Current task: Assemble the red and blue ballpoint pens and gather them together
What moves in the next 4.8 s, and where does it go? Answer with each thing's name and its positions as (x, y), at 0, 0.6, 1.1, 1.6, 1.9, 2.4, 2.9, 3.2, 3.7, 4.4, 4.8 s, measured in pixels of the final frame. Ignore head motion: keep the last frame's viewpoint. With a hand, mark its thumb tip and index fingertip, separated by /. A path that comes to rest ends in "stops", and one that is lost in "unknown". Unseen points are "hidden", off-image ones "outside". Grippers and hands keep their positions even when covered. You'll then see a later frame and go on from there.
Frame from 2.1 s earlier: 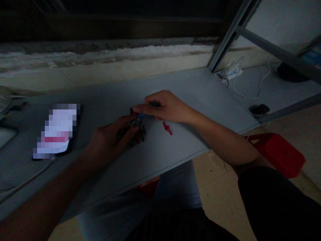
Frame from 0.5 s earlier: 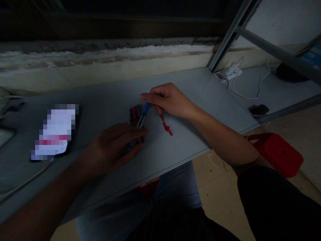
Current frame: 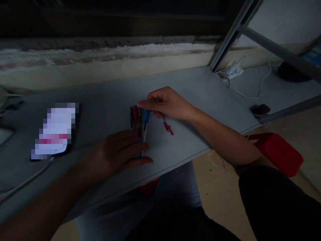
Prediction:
blue ballpoint pen: (144, 130) (143, 131) (143, 129) (143, 128) (144, 131) (144, 129) (146, 129) (146, 128) (135, 112) (148, 116) (153, 125)
left hand: (149, 157)/(148, 153) (150, 158)/(149, 153) (149, 155)/(149, 152) (147, 155)/(148, 151) (148, 158)/(147, 151) (147, 157)/(145, 152) (146, 156)/(149, 151) (147, 153)/(148, 152) (122, 125)/(126, 121) (142, 133)/(139, 129) (145, 136)/(139, 129)
right hand: (130, 106)/(154, 112) (130, 104)/(145, 101) (131, 103)/(145, 100) (134, 101)/(146, 98) (133, 104)/(146, 101) (134, 102)/(146, 101) (136, 103)/(145, 101) (137, 104)/(146, 101) (141, 97)/(150, 98) (148, 125)/(154, 122) (149, 124)/(158, 128)

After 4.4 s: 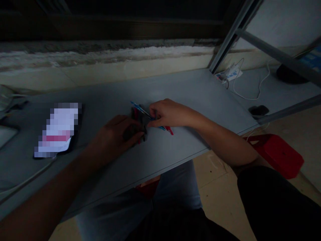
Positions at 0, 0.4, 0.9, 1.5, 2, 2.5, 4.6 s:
blue ballpoint pen: (148, 115) (153, 125) (154, 127) (156, 128) (158, 130) (160, 130) (153, 126)
black ballpoint pen with grey grip: (143, 125) (143, 125) (145, 121) (146, 121) (146, 121) (144, 122) (145, 104)
red ballpoint pen: (168, 127) (165, 119) (162, 116) (153, 111) (152, 110) (152, 108) (157, 118)
left hand: (142, 132)/(140, 128) (146, 135)/(139, 129) (147, 137)/(144, 130) (148, 139)/(144, 131) (147, 139)/(147, 127) (149, 140)/(147, 129) (133, 126)/(127, 112)
right hand: (149, 124)/(154, 121) (150, 124)/(158, 128) (152, 122)/(149, 119) (152, 124)/(153, 128) (151, 126)/(153, 128) (149, 127)/(155, 127) (135, 92)/(158, 114)

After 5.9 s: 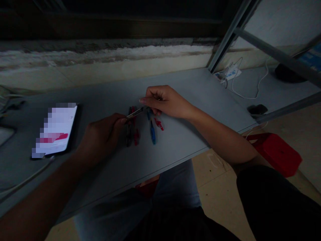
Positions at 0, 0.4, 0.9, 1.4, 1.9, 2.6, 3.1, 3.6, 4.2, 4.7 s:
black ballpoint pen with grey grip: (139, 111) (138, 112) (136, 108) (137, 105) (138, 105) (138, 109) (135, 109) (132, 109) (135, 110) (137, 109)
left hand: (124, 120)/(128, 123) (125, 119)/(129, 122) (122, 118)/(127, 121) (125, 120)/(129, 123) (125, 121)/(126, 128) (123, 119)/(126, 120) (121, 117)/(124, 121) (118, 115)/(121, 120) (119, 114)/(117, 129) (132, 127)/(131, 114)
right hand: (137, 101)/(152, 105) (143, 112)/(143, 101) (145, 107)/(145, 98) (141, 95)/(146, 88) (143, 91)/(146, 83) (135, 101)/(140, 97) (139, 107)/(141, 91) (140, 100)/(150, 106) (142, 111)/(148, 108) (136, 97)/(149, 105)

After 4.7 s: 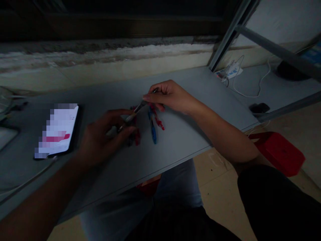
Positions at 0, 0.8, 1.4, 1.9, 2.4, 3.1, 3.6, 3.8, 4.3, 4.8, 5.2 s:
black ballpoint pen with grey grip: (137, 109) (143, 119) (142, 119) (141, 120) (142, 119) (144, 120) (145, 123) (146, 128) (144, 134) stops
left hand: (132, 127)/(131, 114) (144, 144)/(148, 145) (143, 144)/(146, 144) (144, 144)/(148, 142) (144, 142)/(147, 143) (145, 146)/(148, 142) (145, 149)/(151, 147) (149, 154)/(153, 147) (149, 160)/(152, 148) (146, 156)/(152, 150) (149, 156)/(153, 150)
right hand: (136, 96)/(150, 105) (134, 112)/(151, 115) (134, 114)/(150, 115) (135, 114)/(149, 115) (135, 114)/(148, 115) (136, 113)/(149, 115) (137, 119)/(150, 120) (137, 123)/(151, 122) (132, 135)/(148, 130) (137, 135)/(153, 131) (136, 138)/(154, 132)

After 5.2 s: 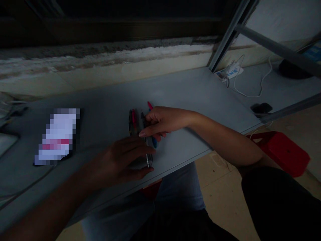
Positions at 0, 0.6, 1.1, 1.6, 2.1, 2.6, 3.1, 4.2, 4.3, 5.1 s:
black ballpoint pen with grey grip: (145, 139) (144, 132) (154, 124) (155, 128) stops
red ballpoint pen: (135, 124) (135, 124) (135, 124) (132, 121) (132, 124) (146, 123) (142, 117) (140, 123) (136, 119) (138, 121)
left hand: (150, 161)/(154, 154) (146, 157)/(152, 150) (147, 148)/(149, 132) (143, 139)/(138, 137) (132, 134)/(129, 130) (129, 135)/(136, 132) (128, 128)/(133, 123) (125, 123)/(119, 142) (123, 122)/(120, 139) (128, 126)/(128, 132)
right hand: (135, 143)/(154, 135) (137, 132)/(151, 130) (147, 118)/(159, 123) (149, 120)/(159, 121) (133, 127)/(154, 128) (127, 117)/(152, 124) (127, 99)/(158, 114) (137, 131)/(151, 124) (137, 124)/(148, 120) (135, 122)/(155, 126)

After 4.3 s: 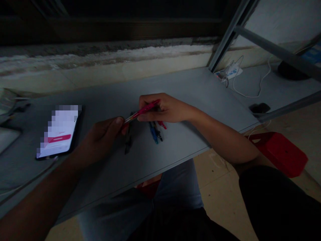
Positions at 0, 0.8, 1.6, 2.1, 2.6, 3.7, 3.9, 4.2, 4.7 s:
left hand: (123, 118)/(120, 135) (128, 123)/(129, 129) (125, 121)/(125, 130) (123, 118)/(124, 127) (124, 120)/(125, 127) (133, 127)/(134, 131) (133, 128)/(135, 131) (134, 127)/(137, 128) (134, 127)/(137, 125)
right hand: (137, 120)/(147, 117) (135, 119)/(155, 123) (137, 107)/(148, 115) (136, 108)/(140, 112) (135, 111)/(136, 101) (146, 113)/(142, 101) (143, 113)/(142, 99) (141, 111)/(141, 98) (138, 98)/(142, 89)

